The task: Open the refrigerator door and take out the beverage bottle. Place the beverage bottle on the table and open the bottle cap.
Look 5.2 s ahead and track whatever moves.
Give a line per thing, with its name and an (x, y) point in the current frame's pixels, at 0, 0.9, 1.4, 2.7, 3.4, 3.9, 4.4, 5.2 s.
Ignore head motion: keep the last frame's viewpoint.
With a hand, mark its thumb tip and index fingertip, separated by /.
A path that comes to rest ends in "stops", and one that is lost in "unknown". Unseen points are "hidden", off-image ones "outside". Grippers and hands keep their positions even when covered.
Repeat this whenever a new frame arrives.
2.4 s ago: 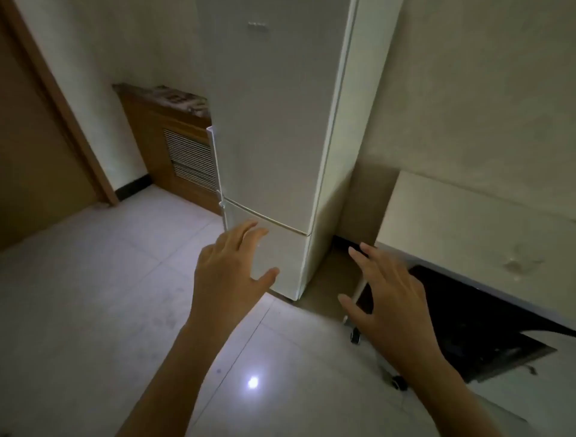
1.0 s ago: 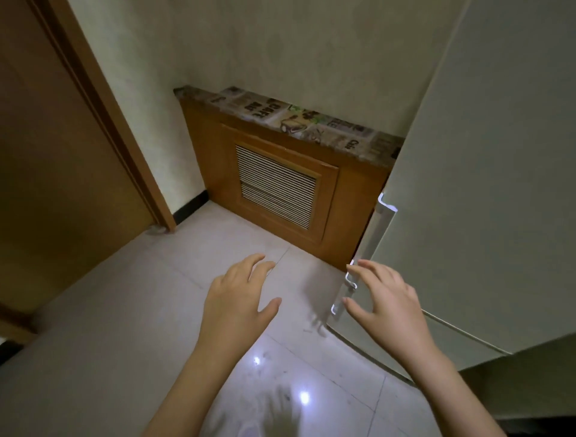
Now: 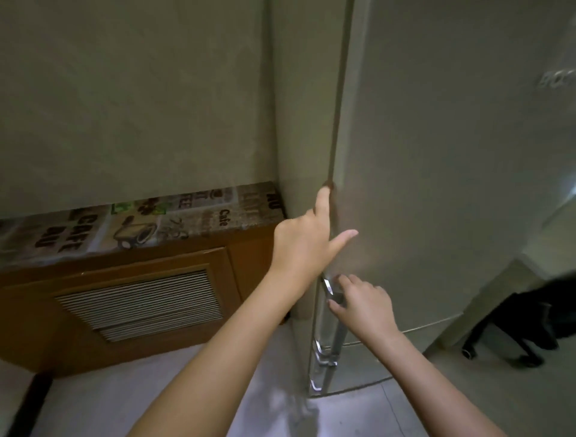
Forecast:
white upper refrigerator door: (436, 162) (476, 187) outside outside (490, 328) stops
clear bottle of dark red drink: hidden hidden (489, 266) outside outside hidden hidden hidden
pale pink bottle cap: hidden hidden (534, 210) outside outside hidden hidden hidden
left hand: (355, 231)/(316, 189) (367, 260)/(337, 220) outside/(566, 376) outside outside unknown
right hand: (330, 299)/(335, 282) (342, 314)/(350, 315) outside/(500, 433) outside outside unknown

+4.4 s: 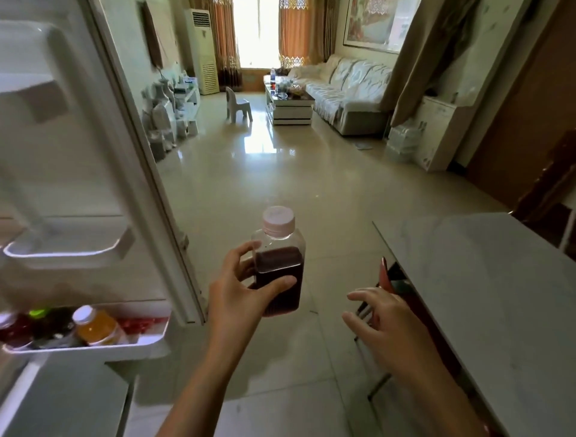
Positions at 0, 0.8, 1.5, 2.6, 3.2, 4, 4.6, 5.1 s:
clear bottle of dark red drink: (279, 270) (277, 179) (253, 148) (165, 121) (115, 133) (83, 174) stops
pale pink bottle cap: (278, 220) (272, 149) (244, 126) (155, 103) (101, 116) (75, 164) (70, 155) (71, 156)
left hand: (293, 284)/(260, 243) (286, 189)/(265, 170) (262, 150)/(243, 140) (174, 115)/(157, 108) (123, 125)/(104, 122) (91, 167)/(78, 169) (86, 164)/(73, 167) (86, 163)/(76, 169)
right hand: (342, 313)/(344, 294) (313, 196)/(313, 188) (283, 151)/(280, 148) (186, 115)/(180, 113) (137, 124)/(129, 123) (89, 144)/(81, 145) (65, 159)/(68, 157) (72, 164)/(68, 156)

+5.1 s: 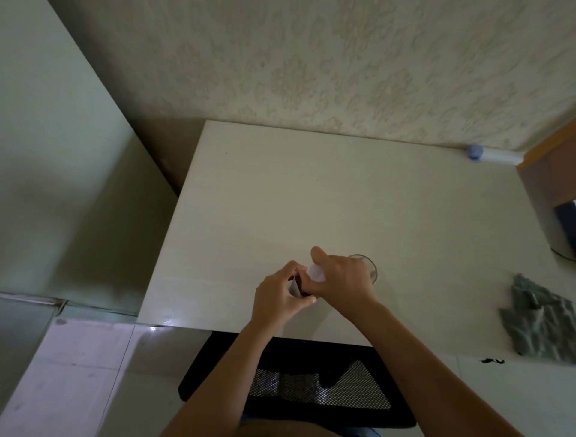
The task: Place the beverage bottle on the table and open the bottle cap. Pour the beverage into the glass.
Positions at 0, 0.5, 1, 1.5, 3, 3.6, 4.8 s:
clear bottle of dark red drink: (300, 285) (305, 290) (304, 293) (303, 291) (309, 283) (307, 282) (305, 267)
pale pink bottle cap: (315, 273) (319, 277) (320, 281) (316, 285) (391, 297) (386, 303) hidden
left hand: (322, 298)/(307, 278) (326, 299)/(307, 288) (320, 306)/(305, 288) (314, 310)/(304, 284) (312, 303)/(301, 280) (323, 302)/(303, 274) (301, 288)/(296, 252)
right hand: (300, 275)/(320, 265) (303, 270)/(326, 267) (306, 285)/(318, 273) (313, 292)/(308, 279) (382, 301)/(387, 290) (367, 304)/(387, 272) (352, 286)/(357, 243)

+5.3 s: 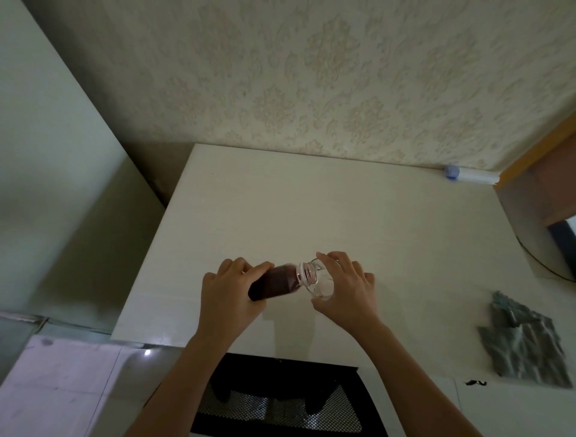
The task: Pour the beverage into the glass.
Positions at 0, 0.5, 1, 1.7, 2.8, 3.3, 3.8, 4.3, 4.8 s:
clear bottle of dark red drink: (277, 281) (279, 283) (283, 280) (283, 283) (269, 286) (268, 288) stops
pale pink bottle cap: hidden hidden hidden hidden hidden hidden hidden (360, 319) (374, 295)
small clear drinking glass: (320, 278) (319, 280) (322, 278) (322, 282) (338, 285) (334, 289) (329, 291) (335, 297) (335, 297)
left hand: (258, 297)/(266, 267) (257, 298)/(269, 268) (263, 294)/(275, 265) (262, 299)/(275, 268) (272, 305)/(261, 274) (273, 307)/(261, 279) (272, 310)/(259, 283) (278, 310)/(263, 279) (278, 309)/(264, 281)
right hand: (318, 301)/(318, 255) (317, 300)/(315, 255) (319, 296)/(319, 254) (316, 300)/(320, 257) (323, 301)/(339, 266) (318, 307)/(337, 272) (316, 313)/(335, 274) (349, 329)/(361, 302) (363, 302)/(368, 287)

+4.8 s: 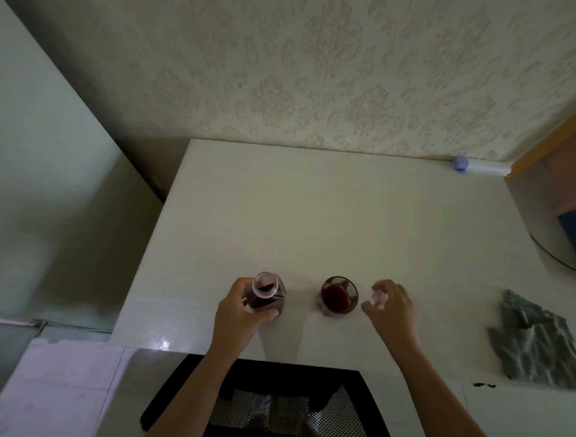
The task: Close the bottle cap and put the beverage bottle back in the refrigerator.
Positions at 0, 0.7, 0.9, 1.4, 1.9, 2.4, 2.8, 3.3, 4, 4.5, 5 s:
clear bottle of dark red drink: (265, 296) (278, 294) (276, 302) (283, 320) (286, 318) (285, 315) (292, 322) (293, 316) (286, 321) (288, 328) (230, 304)
pale pink bottle cap: (379, 298) (299, 256) (295, 262) (309, 288) (316, 280) (319, 270) (326, 271) (331, 260) (327, 274) (282, 266) (244, 260)
left hand: (277, 315)/(263, 286) (302, 308)/(280, 266) (303, 316)/(281, 274) (303, 336)/(295, 288) (308, 332)/(295, 282) (313, 325)/(299, 277) (313, 330)/(304, 285) (319, 318)/(302, 277) (308, 329)/(301, 285) (312, 325)/(293, 287) (252, 314)/(230, 267)
right hand: (367, 305)/(372, 290) (294, 274)/(296, 239) (288, 280)/(290, 239) (315, 304)/(289, 265) (287, 313)/(331, 272) (299, 292)/(325, 262) (303, 272)/(308, 263) (304, 253)/(325, 258) (295, 274)/(297, 254) (301, 252)/(278, 244) (283, 286)/(281, 240)

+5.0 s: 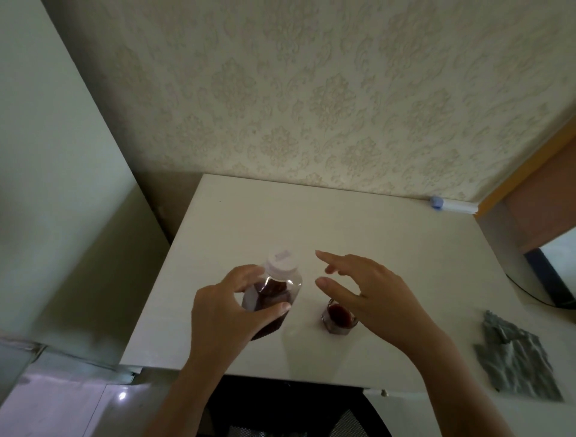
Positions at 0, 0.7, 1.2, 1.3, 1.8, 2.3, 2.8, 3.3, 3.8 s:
clear bottle of dark red drink: (270, 299) outside hidden hidden hidden hidden hidden hidden hidden
pale pink bottle cap: (282, 263) (185, 425) hidden hidden hidden hidden hidden hidden hidden
left hand: (291, 305)/(267, 271) outside unknown
right hand: (318, 279)/(311, 247) outside/(330, 396) outside unknown

